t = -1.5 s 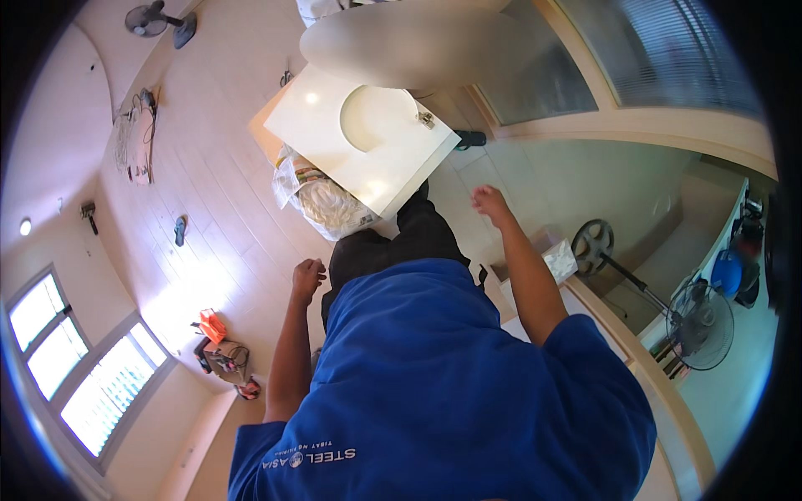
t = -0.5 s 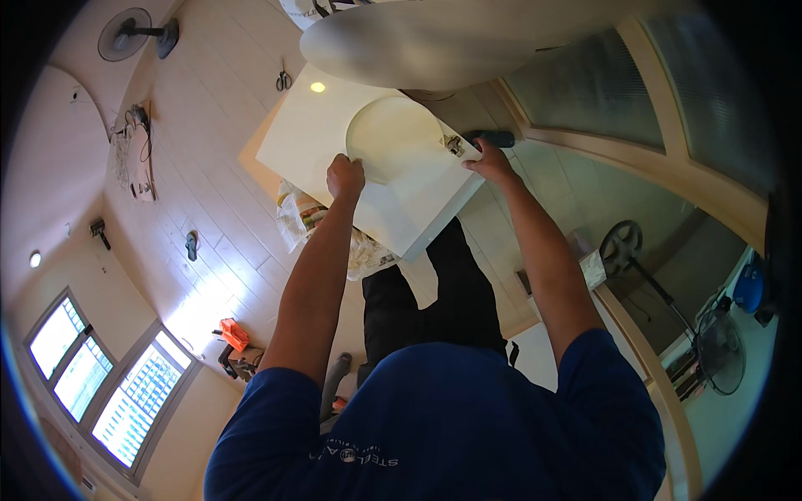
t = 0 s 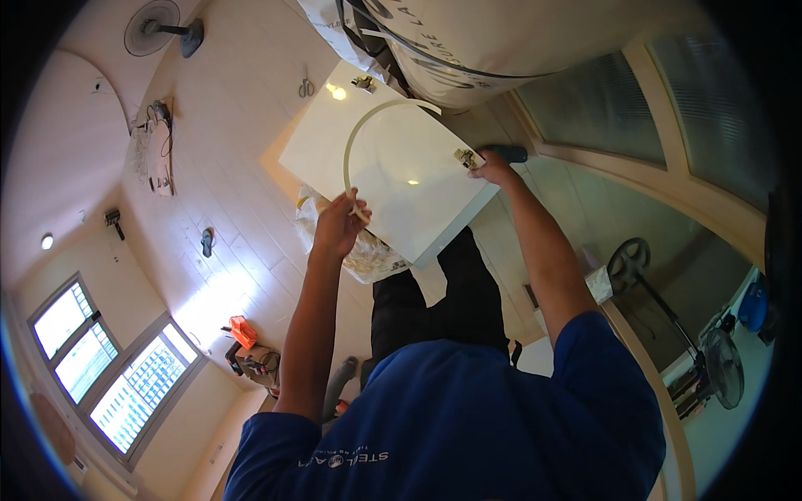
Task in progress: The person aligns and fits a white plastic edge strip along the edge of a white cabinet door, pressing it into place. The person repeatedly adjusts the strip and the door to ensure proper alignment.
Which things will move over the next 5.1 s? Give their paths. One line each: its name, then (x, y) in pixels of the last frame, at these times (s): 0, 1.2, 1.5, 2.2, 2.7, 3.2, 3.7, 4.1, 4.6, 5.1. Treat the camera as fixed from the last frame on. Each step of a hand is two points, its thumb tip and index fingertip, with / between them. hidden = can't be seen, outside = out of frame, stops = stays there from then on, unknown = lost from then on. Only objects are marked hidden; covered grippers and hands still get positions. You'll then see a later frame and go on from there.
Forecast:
white cabinet door with hinges: (391, 160) (284, 261) (288, 271) (321, 277) (333, 300) (334, 334) (334, 334) (327, 324) (325, 312) (327, 293)
white plastic edge strip: (362, 120) (231, 240) (200, 223) (88, 159) (336, 141) (384, 164) (365, 159) (354, 145) (319, 177) (322, 198)
left hand: (352, 195)/(356, 191) (215, 302)/(213, 296) (188, 275)/(186, 272) (118, 335)/(95, 314) (213, 298)/(213, 258) (270, 294)/(290, 260) (238, 285)/(253, 246) (223, 255)/(234, 215) (195, 254)/(207, 215) (208, 224)/(213, 205)
right hand: (466, 176)/(472, 160) (404, 296)/(408, 287) (405, 298)/(413, 288) (405, 304)/(412, 284) (414, 309)/(422, 278) (456, 280)/(430, 247) (423, 270)/(409, 233) (416, 283)/(404, 259) (404, 296)/(404, 283) (402, 293)/(410, 282)

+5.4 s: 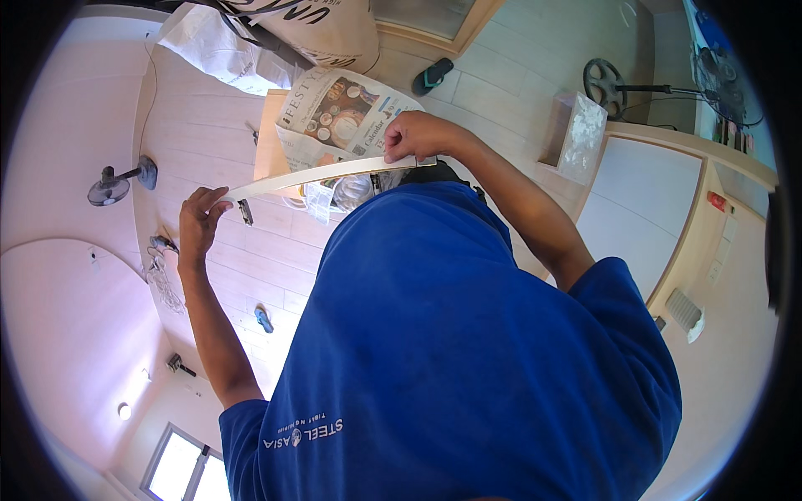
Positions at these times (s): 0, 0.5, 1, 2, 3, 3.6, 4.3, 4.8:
left hand: (230, 204)/(225, 189) (230, 205)/(227, 190) (232, 204)/(230, 189) (237, 201)/(235, 187) (244, 200)/(239, 185) (252, 197)/(245, 182) stops
right hand: (389, 163)/(395, 159) (392, 163)/(394, 155) (392, 164)/(393, 155) (413, 171)/(405, 151) (417, 167)/(412, 150) (422, 168)/(420, 153) (416, 164)/(412, 143) (416, 165)/(412, 137)

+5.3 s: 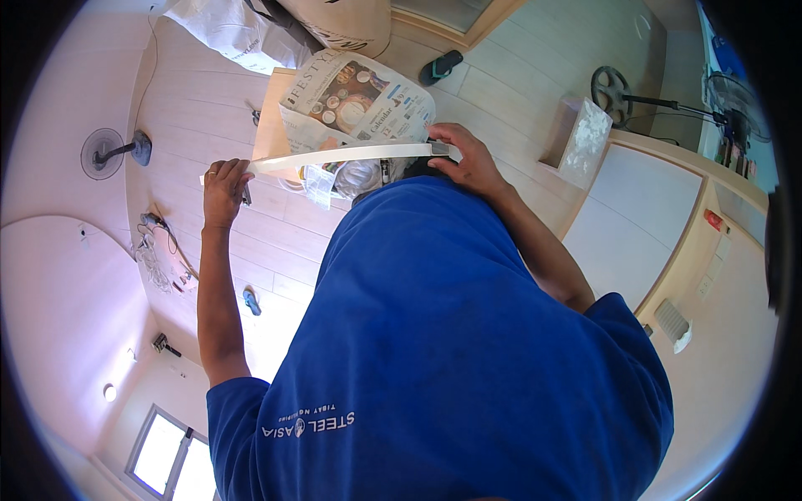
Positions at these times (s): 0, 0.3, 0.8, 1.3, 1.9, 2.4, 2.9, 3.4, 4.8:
left hand: (250, 174)/(246, 159) (251, 175)/(245, 160) (251, 175)/(245, 160) (264, 176)/(254, 155) (321, 152)/(319, 137) (320, 153)/(319, 141) (321, 155)/(318, 139) (322, 153)/(316, 134) (393, 155)/(392, 138)
right hand: (432, 163)/(429, 129) (429, 160)/(429, 138) (429, 160)/(429, 145) (419, 165)/(412, 139) (415, 143)/(414, 126) (414, 148)/(413, 132) (415, 150)/(414, 133) (421, 148)/(423, 124) (422, 153)/(422, 136)

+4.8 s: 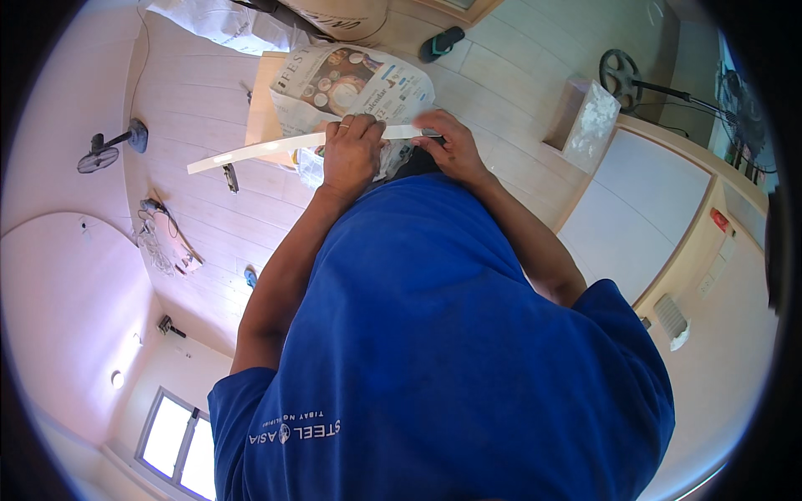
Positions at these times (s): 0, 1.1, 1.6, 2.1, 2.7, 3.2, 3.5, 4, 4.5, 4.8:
white cabinet door with hinges: (318, 142) (316, 140) (314, 150) (312, 146) (313, 144) (314, 141) (313, 145) (309, 145) (297, 143) (304, 142)
white plastic edge strip: (308, 140) (306, 139) (304, 148) (303, 144) (305, 143) (305, 140) (304, 144) (301, 143) (292, 138) (297, 137)
left hand: (384, 144)/(383, 127) (384, 139)/(384, 119) (386, 148)/(387, 133) (386, 145)/(388, 129) (384, 141)/(387, 128) (384, 139)/(387, 126) (384, 144)/(388, 127) (387, 141)/(389, 125) (360, 140)/(362, 120) (340, 139)/(339, 122)
right hand: (414, 141)/(414, 124) (410, 137)/(414, 120) (408, 150)/(413, 131) (412, 144)/(415, 126) (411, 143)/(414, 123) (421, 132)/(418, 121) (415, 139)/(413, 123) (412, 140)/(410, 123) (407, 135)/(398, 115) (377, 137)/(370, 126)

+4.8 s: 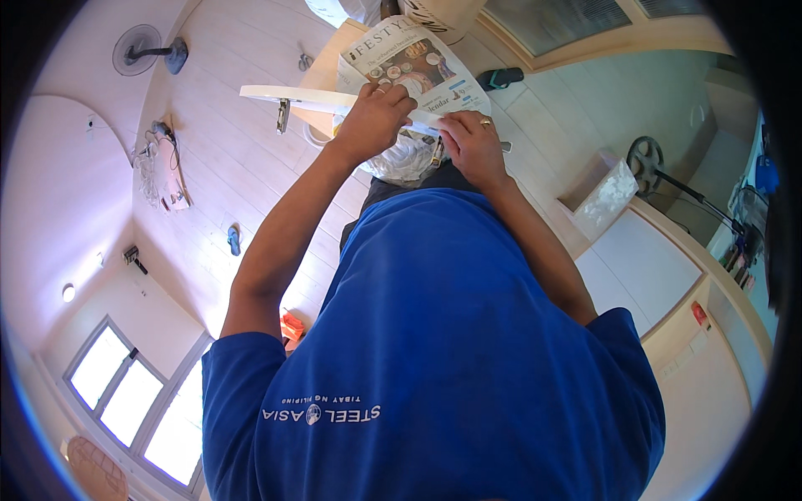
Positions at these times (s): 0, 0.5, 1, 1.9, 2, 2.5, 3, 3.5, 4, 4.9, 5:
white cabinet door with hinges: (371, 113) (373, 111) (381, 116) (376, 115) (371, 111) (353, 117) stops
left hand: (406, 124)/(412, 108) (403, 122)/(411, 103) (398, 114)/(403, 95) (361, 101)/(367, 86) (346, 99)/(351, 83) (327, 98)/(330, 84) (324, 97)/(325, 85) (324, 97)/(323, 86) (301, 110)/(315, 80) (281, 104)/(267, 82) (267, 99)/(251, 83)
right hand: (442, 136)/(441, 123) (441, 132)/(442, 118) (420, 121)/(417, 103) (395, 112)/(389, 98) (394, 112)/(388, 96) (338, 102)/(331, 91) (337, 104)/(336, 96) (340, 103)/(336, 96) (342, 105)/(327, 90) (349, 121)/(327, 91) (349, 122)/(327, 92)

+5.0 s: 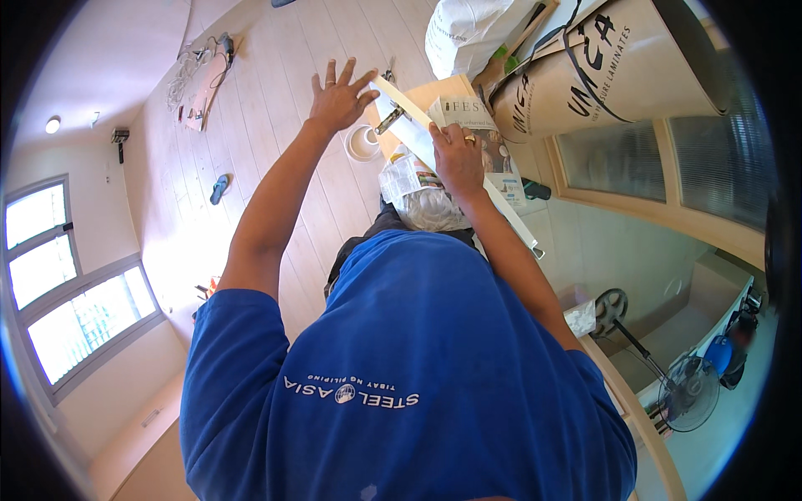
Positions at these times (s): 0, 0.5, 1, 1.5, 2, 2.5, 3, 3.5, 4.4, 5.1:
white cabinet door with hinges: (439, 158) (442, 161) (433, 164) (445, 172) (448, 181) (444, 173) (448, 183) (458, 194) (466, 164) (455, 145)
white plastic edge strip: (454, 145) (454, 145) (442, 151) (449, 160) (417, 163) (404, 154) (408, 157) (415, 171) (461, 153) (471, 133)
left hand: (375, 93)/(370, 69) (380, 79)/(383, 72) (378, 87)/(377, 81) (373, 103)/(381, 90) (359, 111)/(366, 100) (342, 103)/(346, 87) (341, 91)/(342, 93) (394, 129)/(399, 120) (474, 186)/(490, 173) (493, 177)/(503, 168)
right hand: (429, 160)/(432, 125) (425, 131)/(430, 119) (396, 105)/(401, 103) (389, 118)/(398, 105) (388, 144)/(392, 129) (388, 146)/(391, 131) (391, 141)/(394, 132) (390, 145)/(401, 130) (507, 223)/(516, 210) (521, 207)/(530, 197)

